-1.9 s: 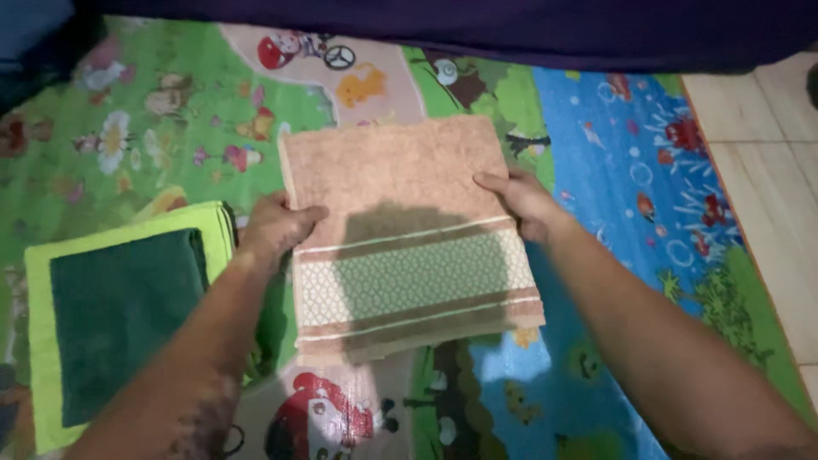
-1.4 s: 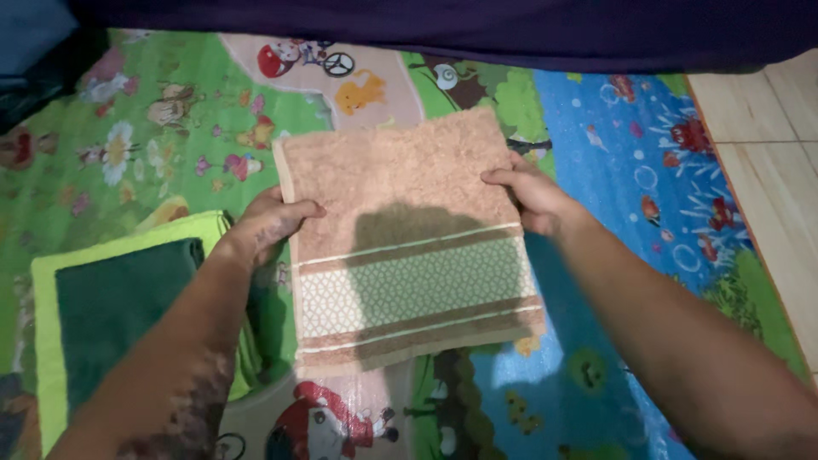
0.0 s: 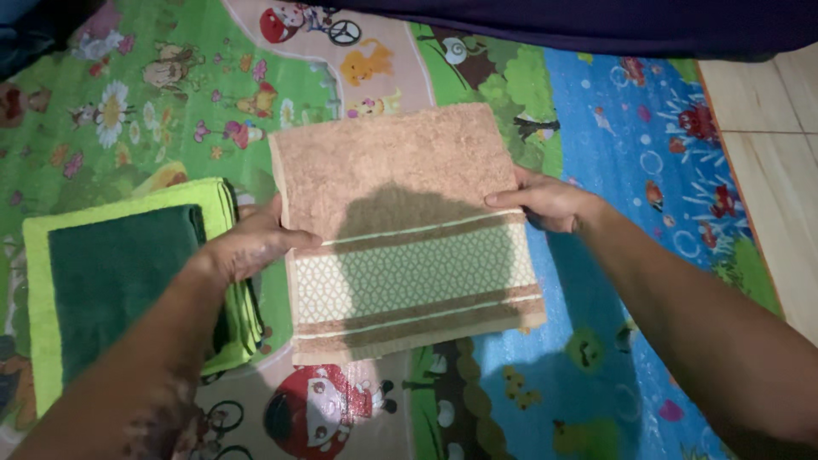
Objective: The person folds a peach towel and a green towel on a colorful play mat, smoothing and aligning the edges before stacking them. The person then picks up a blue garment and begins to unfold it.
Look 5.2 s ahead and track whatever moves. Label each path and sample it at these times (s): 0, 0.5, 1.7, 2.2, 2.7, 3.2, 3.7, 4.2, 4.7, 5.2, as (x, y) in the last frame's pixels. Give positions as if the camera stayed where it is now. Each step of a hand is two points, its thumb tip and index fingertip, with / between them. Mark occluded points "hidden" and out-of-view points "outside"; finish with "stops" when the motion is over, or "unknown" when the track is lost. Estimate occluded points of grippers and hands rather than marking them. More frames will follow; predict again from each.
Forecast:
peach towel: (404, 233) (410, 278) (411, 278) (406, 260) (396, 224) (403, 222) (397, 205) (406, 255) (412, 272) (393, 274)
left hand: (317, 243)/(311, 201) (301, 269)/(304, 258) (370, 349)/(378, 317) (299, 221)/(308, 174) (285, 130)/(258, 113) (296, 134)/(276, 124) (289, 134)/(301, 111) (314, 305)/(319, 288) (323, 363)/(347, 321) (405, 275)/(396, 228)
right hand: (491, 200)/(481, 165) (517, 230)/(504, 220) (492, 286)/(471, 262) (491, 205)/(481, 168) (455, 99)/(468, 96) (447, 104)/(449, 85) (444, 113)/(444, 82) (508, 253)/(494, 220) (506, 315)/(486, 292) (413, 274)/(409, 226)

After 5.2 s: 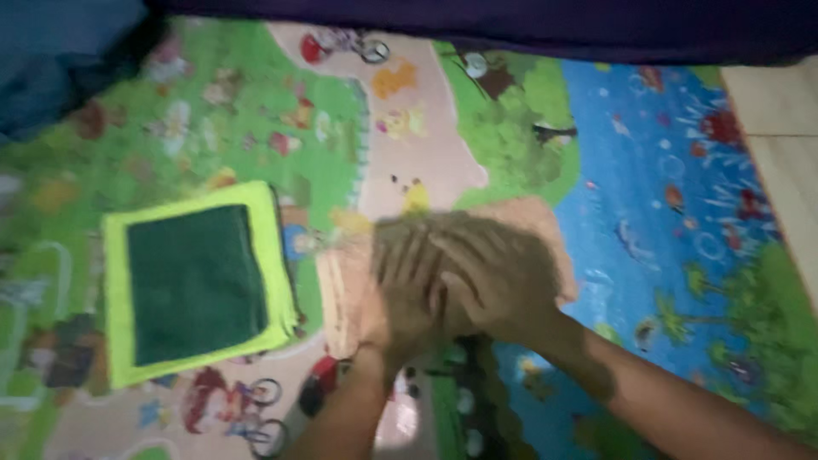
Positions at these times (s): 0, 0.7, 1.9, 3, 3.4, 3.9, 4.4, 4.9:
stack of dark green and lime towels: (196, 284) (196, 284) (196, 284) (196, 284) (196, 284) (197, 300) (222, 301) (446, 272)
left hand: (438, 285)/(430, 242) (387, 269)/(359, 229) (319, 248)/(324, 244) (322, 252)/(321, 236) (140, 288)/(96, 268) (158, 321)/(164, 305) (168, 318)/(160, 268) (413, 285)/(379, 231)
right hand: (446, 281)/(442, 238) (494, 247)/(494, 202) (464, 230)/(468, 199) (472, 230)/(473, 202) (273, 282)/(273, 254) (224, 275)/(238, 277) (270, 276)/(287, 262) (489, 254)/(490, 236)

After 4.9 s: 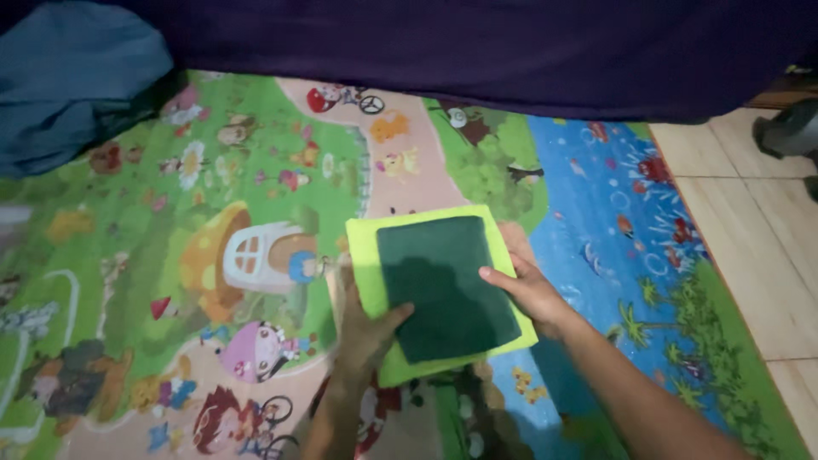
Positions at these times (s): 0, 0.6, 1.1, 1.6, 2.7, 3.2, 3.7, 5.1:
peach towel: (514, 243) (514, 243) (525, 241) (528, 239) (541, 122) (533, 130) (529, 157) (529, 157)
stack of dark green and lime towels: (444, 289) (444, 282) (451, 280) (453, 282) (620, 121) (609, 124) (602, 150) (602, 150)
left hand: (414, 302)/(380, 255) (421, 298)/(395, 268) (385, 290)/(341, 289) (403, 299)/(355, 290) (575, 133)/(526, 122) (534, 147)/(511, 142) (422, 240)/(426, 209) (77, 358)/(60, 323)
right hand: (479, 272)/(477, 257) (485, 265)/(491, 250) (523, 257)/(542, 243) (514, 281)/(530, 254) (655, 136)/(688, 119) (603, 127)/(613, 97) (506, 211)/(498, 179) (131, 322)/(107, 300)

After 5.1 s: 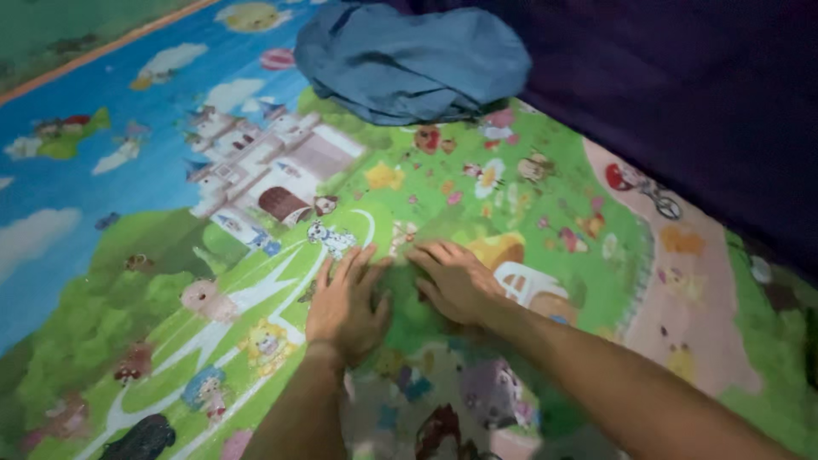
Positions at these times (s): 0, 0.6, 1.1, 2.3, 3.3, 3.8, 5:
blue garment: (412, 64) (412, 64) (423, 61) (429, 224) (393, 228) (389, 253) (393, 256)
left hand: (384, 294)/(384, 257) (366, 206)/(356, 185) (367, 217)/(361, 198) (416, 404)/(415, 363) (404, 379)/(365, 348) (360, 353)/(369, 313) (380, 409)/(402, 396)
right hand: (420, 285)/(410, 255) (381, 115)/(383, 65) (402, 123)/(406, 110) (442, 418)/(445, 414) (410, 389)/(400, 373) (522, 310)/(512, 285) (599, 314)/(605, 295)

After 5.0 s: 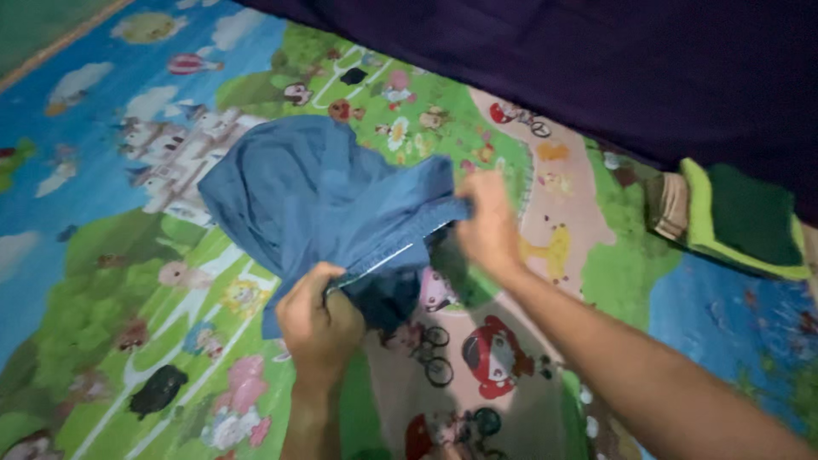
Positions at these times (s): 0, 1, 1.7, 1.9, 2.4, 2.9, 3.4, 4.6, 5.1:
blue garment: (332, 224) (349, 232) (350, 243) (347, 246) (338, 235) (315, 251) (347, 267) (351, 245) (352, 254)
left hand: (327, 290)/(340, 280) (355, 289)/(360, 279) (184, 283)/(175, 270) (277, 270)/(225, 246) (291, 280)/(300, 265) (376, 273)/(390, 259) (523, 365)/(561, 354) (366, 252)/(343, 226) (345, 264)/(319, 259)
right hand: (467, 208)/(464, 192) (476, 208)/(470, 191) (560, 122)/(573, 108) (520, 137)/(528, 119) (475, 188)/(472, 170) (412, 223)/(402, 210) (375, 258)/(369, 246) (386, 237)/(360, 213) (425, 191)/(415, 182)

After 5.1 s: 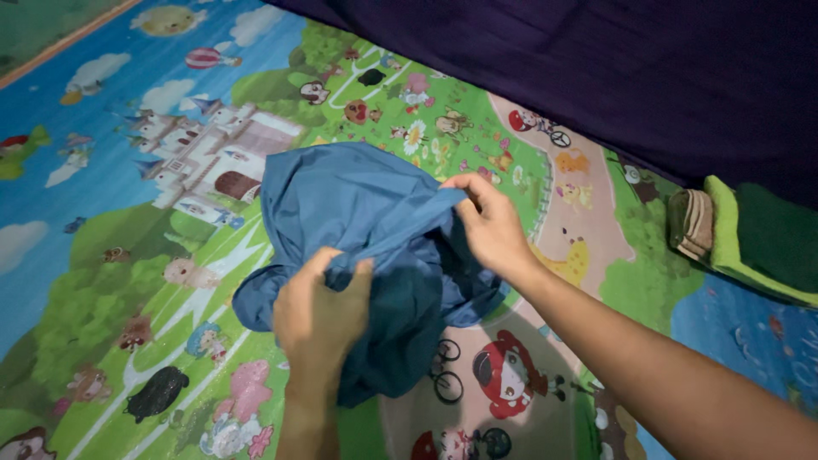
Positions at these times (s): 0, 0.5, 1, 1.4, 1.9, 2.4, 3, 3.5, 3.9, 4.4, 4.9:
blue garment: (371, 256) (359, 256) (344, 250) (385, 248) (398, 251) (367, 244) (375, 256) (383, 214) (380, 246) (383, 244) (389, 240)
left hand: (364, 266)/(336, 258) (326, 257)/(335, 242) (382, 257)/(375, 236) (254, 242)/(242, 234) (361, 259)/(302, 203) (243, 250)/(235, 239) (277, 262)/(267, 254) (139, 267)/(145, 277) (374, 281)/(345, 226) (333, 250)/(333, 226) (336, 257)/(325, 238)
right hand: (449, 195)/(439, 185) (414, 269)/(400, 227) (408, 237)/(387, 214) (532, 138)/(549, 133) (440, 167)/(436, 139) (424, 76)/(423, 46) (446, 161)/(427, 128) outside (404, 235)/(376, 213) (418, 213)/(404, 174) (472, 130)/(468, 97)

